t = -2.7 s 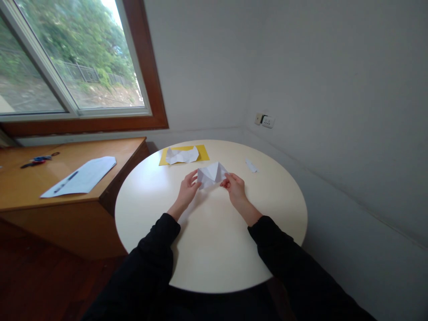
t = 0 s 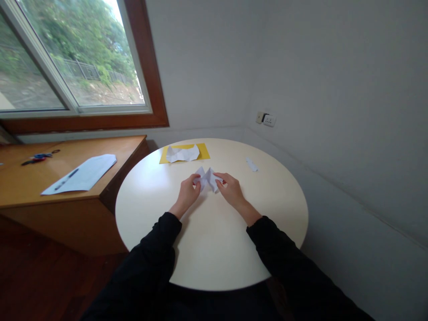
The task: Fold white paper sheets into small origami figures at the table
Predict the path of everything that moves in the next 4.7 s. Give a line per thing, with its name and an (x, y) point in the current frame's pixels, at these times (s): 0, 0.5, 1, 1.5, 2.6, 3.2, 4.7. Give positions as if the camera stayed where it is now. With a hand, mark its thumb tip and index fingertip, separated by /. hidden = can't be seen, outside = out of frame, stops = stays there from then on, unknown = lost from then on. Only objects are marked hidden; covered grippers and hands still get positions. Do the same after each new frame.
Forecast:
left hand: (199, 183)/(202, 177) (204, 182)/(206, 179) (204, 177)/(199, 176) (203, 181)/(205, 180) (202, 182)/(206, 178) (207, 180)/(209, 182) (208, 184)/(210, 181)
right hand: (218, 181)/(211, 174) (213, 185)/(207, 174) (212, 188)/(203, 182) (209, 193)/(201, 193) (211, 182)/(211, 184) (213, 180)/(212, 182) (213, 180)/(215, 185)

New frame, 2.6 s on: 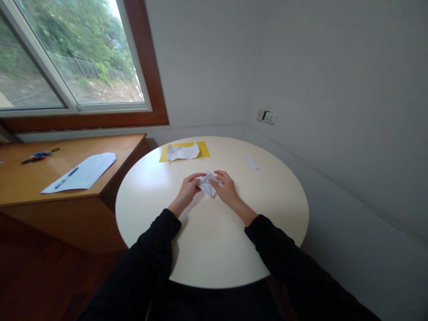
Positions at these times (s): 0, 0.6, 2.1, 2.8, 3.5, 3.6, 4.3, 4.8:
left hand: (202, 180)/(206, 176) (207, 178)/(209, 180) (208, 182)/(210, 178) (208, 184)/(210, 178) (206, 181)/(204, 170) (205, 180)/(201, 168) (203, 179)/(206, 177) (202, 172)/(208, 176)
right hand: (211, 180)/(211, 182) (213, 178)/(212, 180) (213, 177)/(215, 183) (213, 177)/(215, 182) (211, 179)/(215, 173) (210, 180)/(216, 171) (214, 178)/(212, 172) (213, 180)/(213, 169)

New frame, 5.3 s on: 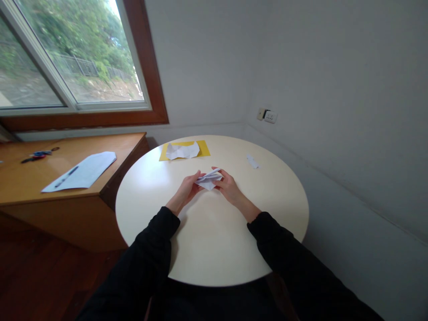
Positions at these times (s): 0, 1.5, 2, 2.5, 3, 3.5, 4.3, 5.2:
left hand: (202, 171)/(209, 175) (205, 181)/(206, 174) (201, 178)/(206, 177) (201, 173)/(203, 179) (206, 181)/(206, 175) (202, 177)/(204, 175) stops
right hand: (212, 181)/(212, 169) (214, 180)/(214, 166) (213, 185)/(214, 165) (213, 180)/(210, 169) (213, 179)/(213, 173) stops

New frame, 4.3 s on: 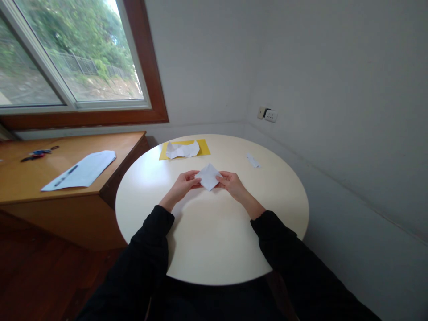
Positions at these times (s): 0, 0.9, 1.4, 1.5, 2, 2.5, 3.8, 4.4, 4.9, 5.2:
small white folded origami paper: (209, 177) (208, 178) (208, 177) (208, 176) (208, 173) (207, 173) (206, 177) (207, 188) (201, 193) (201, 194)
left hand: (202, 179)/(205, 174) (200, 177)/(204, 177) (199, 180)/(200, 178) (199, 179)/(199, 179) (198, 173)/(196, 178) (197, 172)/(193, 178) (197, 171)/(196, 178) (197, 182)/(194, 185) (190, 197)/(197, 192) (189, 199)/(197, 193)
right hand: (215, 177)/(212, 175) (217, 174)/(212, 174) (215, 176)/(214, 177) (216, 175)/(214, 177) (216, 174)/(216, 181) (217, 172)/(215, 181) (215, 174)/(212, 178) (211, 187)/(203, 185) (203, 199)/(197, 193) (200, 202)/(195, 191)

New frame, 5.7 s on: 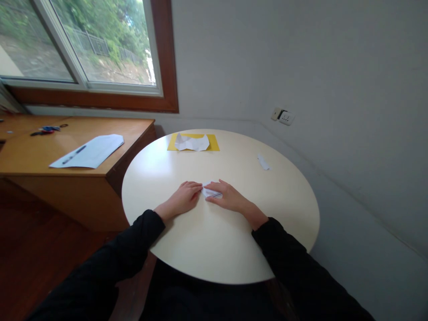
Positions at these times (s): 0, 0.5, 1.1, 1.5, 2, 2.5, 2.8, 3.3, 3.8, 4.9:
small white folded origami paper: (210, 191) (209, 192) (210, 192) (209, 192) (209, 192) (210, 192) (209, 189) (215, 181) (220, 172) (213, 172)
left hand: (197, 194)/(206, 190) (197, 192)/(205, 187) (196, 193)/(205, 186) (197, 195)/(206, 192) (202, 197)/(206, 194) (203, 199)/(205, 184) (203, 193)/(203, 180) (207, 173)/(206, 164) (214, 176)/(210, 158) (206, 164)/(202, 157)
right hand: (207, 199)/(203, 188) (212, 186)/(207, 191) (212, 191)/(208, 191) (211, 200)/(202, 194) (210, 200)/(202, 194) (217, 197)/(207, 184) (216, 191)/(209, 185) (220, 175)/(216, 174) (229, 173)/(225, 164) (224, 172)/(221, 169)

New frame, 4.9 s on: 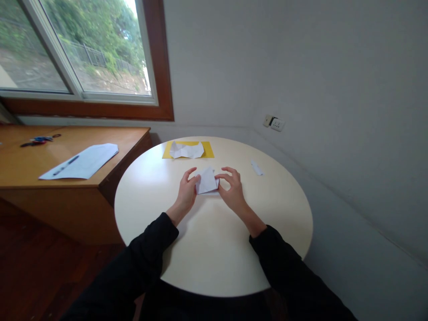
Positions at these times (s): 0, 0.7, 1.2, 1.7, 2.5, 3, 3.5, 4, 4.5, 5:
small white folded origami paper: (207, 182) (207, 176) (208, 179) (208, 181) (208, 184) (205, 186) (208, 189) (206, 194) stops
left hand: (201, 175)/(196, 168) (208, 178)/(201, 166) (204, 178)/(202, 170) (203, 179)/(206, 177) (202, 181)/(206, 181) (204, 181)/(204, 182) (206, 182)/(205, 184) (206, 185)/(204, 188) (207, 187)/(204, 190) (207, 185)/(208, 183)
right hand: (218, 182)/(215, 179) (216, 180)/(215, 180) (225, 175)/(220, 176) (226, 177)/(224, 173) (221, 181)/(220, 183) (217, 191)/(212, 190) (223, 183)/(217, 182) (213, 200)/(207, 193) (213, 195)/(209, 193) (213, 198)/(209, 197)

